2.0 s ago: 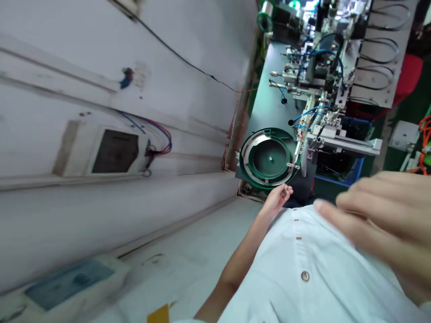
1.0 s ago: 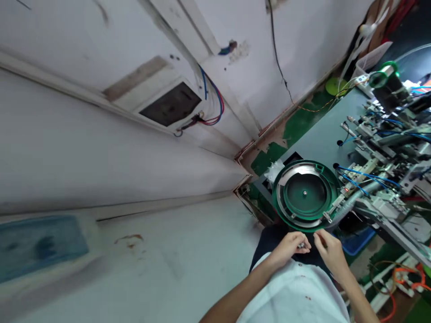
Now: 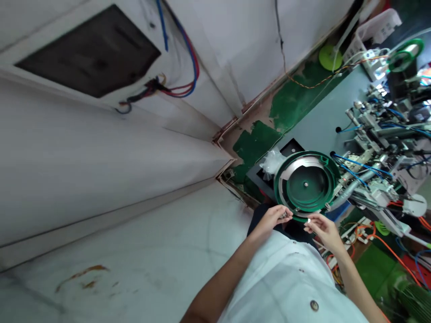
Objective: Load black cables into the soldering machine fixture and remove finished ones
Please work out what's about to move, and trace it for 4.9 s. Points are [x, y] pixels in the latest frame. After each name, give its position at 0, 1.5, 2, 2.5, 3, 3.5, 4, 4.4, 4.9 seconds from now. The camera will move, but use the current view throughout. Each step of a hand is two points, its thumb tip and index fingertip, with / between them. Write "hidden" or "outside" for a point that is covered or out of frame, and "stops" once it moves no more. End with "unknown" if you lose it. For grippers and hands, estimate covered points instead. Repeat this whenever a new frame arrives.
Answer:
handful of small metal connectors: [284, 215] [338, 231] [335, 229] [336, 232] [332, 229] [323, 221] [326, 219] [326, 220] [321, 217]
small silver connector: [309, 220] [356, 233] [355, 226] hidden hidden hidden hidden hidden hidden
left hand: [288, 207]/[290, 215] [347, 226]/[345, 228] [345, 227]/[342, 228] [349, 234]/[339, 230] [342, 228]/[336, 226] [329, 216]/[332, 218] [331, 214]/[333, 214] [332, 215]/[333, 216] [326, 211]/[329, 213]
right hand: [309, 224]/[307, 219] [363, 238]/[353, 231] [358, 228]/[352, 223] [338, 223]/[332, 224] [337, 209]/[332, 208] [331, 196]/[328, 197] [334, 217]/[328, 214] [330, 217]/[325, 217] [336, 199]/[331, 201]

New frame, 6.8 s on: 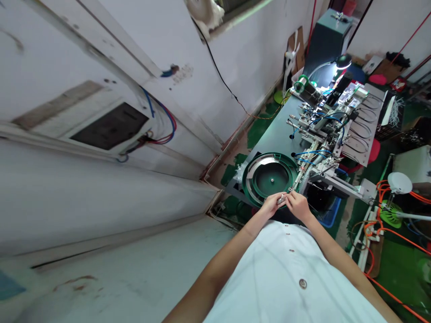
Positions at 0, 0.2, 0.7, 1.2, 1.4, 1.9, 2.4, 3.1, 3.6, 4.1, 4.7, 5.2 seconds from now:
right hand: [287, 197]/[287, 199] [299, 189]/[297, 190] [296, 184]/[295, 186] [295, 191]/[292, 192] [289, 198]/[286, 198] [288, 197]/[287, 199] [287, 198]/[287, 200] [296, 184]/[295, 188] [292, 189]/[289, 190] [288, 196]/[286, 197] [288, 199]/[287, 200] [296, 183]/[295, 186]

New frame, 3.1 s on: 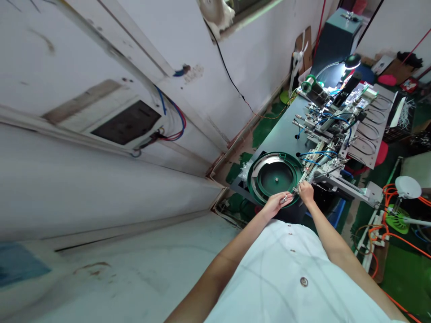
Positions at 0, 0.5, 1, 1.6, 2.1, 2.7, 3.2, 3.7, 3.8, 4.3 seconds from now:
right hand: [300, 184]/[299, 188] [296, 189]/[293, 189] [292, 195]/[290, 196] [292, 198]/[290, 200] [300, 183]/[299, 186] [297, 188]/[294, 188] [292, 197]/[288, 198] [293, 197]/[288, 196] [293, 198]/[288, 198] [301, 186]/[298, 189]

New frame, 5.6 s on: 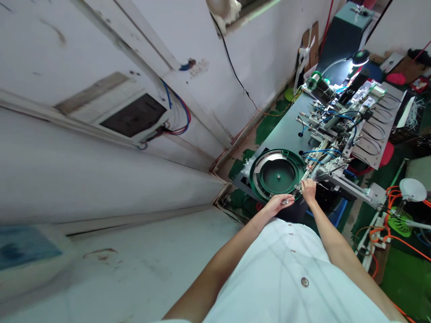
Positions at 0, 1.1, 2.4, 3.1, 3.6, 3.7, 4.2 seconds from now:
right hand: [303, 181]/[301, 184] [295, 195]/[291, 196] [301, 189]/[298, 190] [300, 185]/[299, 186] [296, 193]/[292, 194] [293, 195]/[289, 196] [293, 196]/[291, 197]

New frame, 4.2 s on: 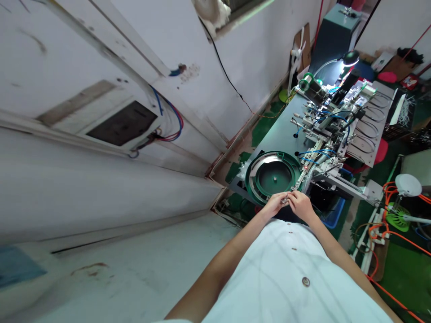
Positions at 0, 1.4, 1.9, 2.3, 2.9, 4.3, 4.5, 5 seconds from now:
right hand: [289, 198]/[287, 200] [299, 184]/[297, 186] [292, 195]/[287, 195] [291, 195]/[288, 196] [291, 194]/[288, 196] [298, 185]/[296, 188] stops

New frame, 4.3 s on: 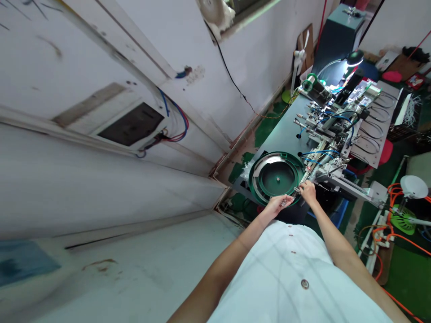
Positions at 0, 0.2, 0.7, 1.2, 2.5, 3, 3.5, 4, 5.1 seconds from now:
handful of small metal connectors: [284, 204] [284, 203] [284, 202] [284, 202] [283, 202] [283, 200] [288, 193] stops
left hand: [288, 195]/[291, 198] [288, 196]/[291, 198] [288, 194]/[291, 197] [287, 195]/[291, 197] [287, 194]/[291, 196] [285, 192]/[291, 194] [288, 185]/[297, 187] [291, 193]/[293, 190] [291, 193]/[294, 190]
right hand: [301, 185]/[299, 188] [301, 184]/[300, 188] [301, 187]/[300, 189] [304, 190]/[299, 187] [305, 189]/[301, 186] [305, 187]/[302, 185] [292, 197]/[291, 198] [304, 185]/[302, 188] [293, 193]/[292, 195]

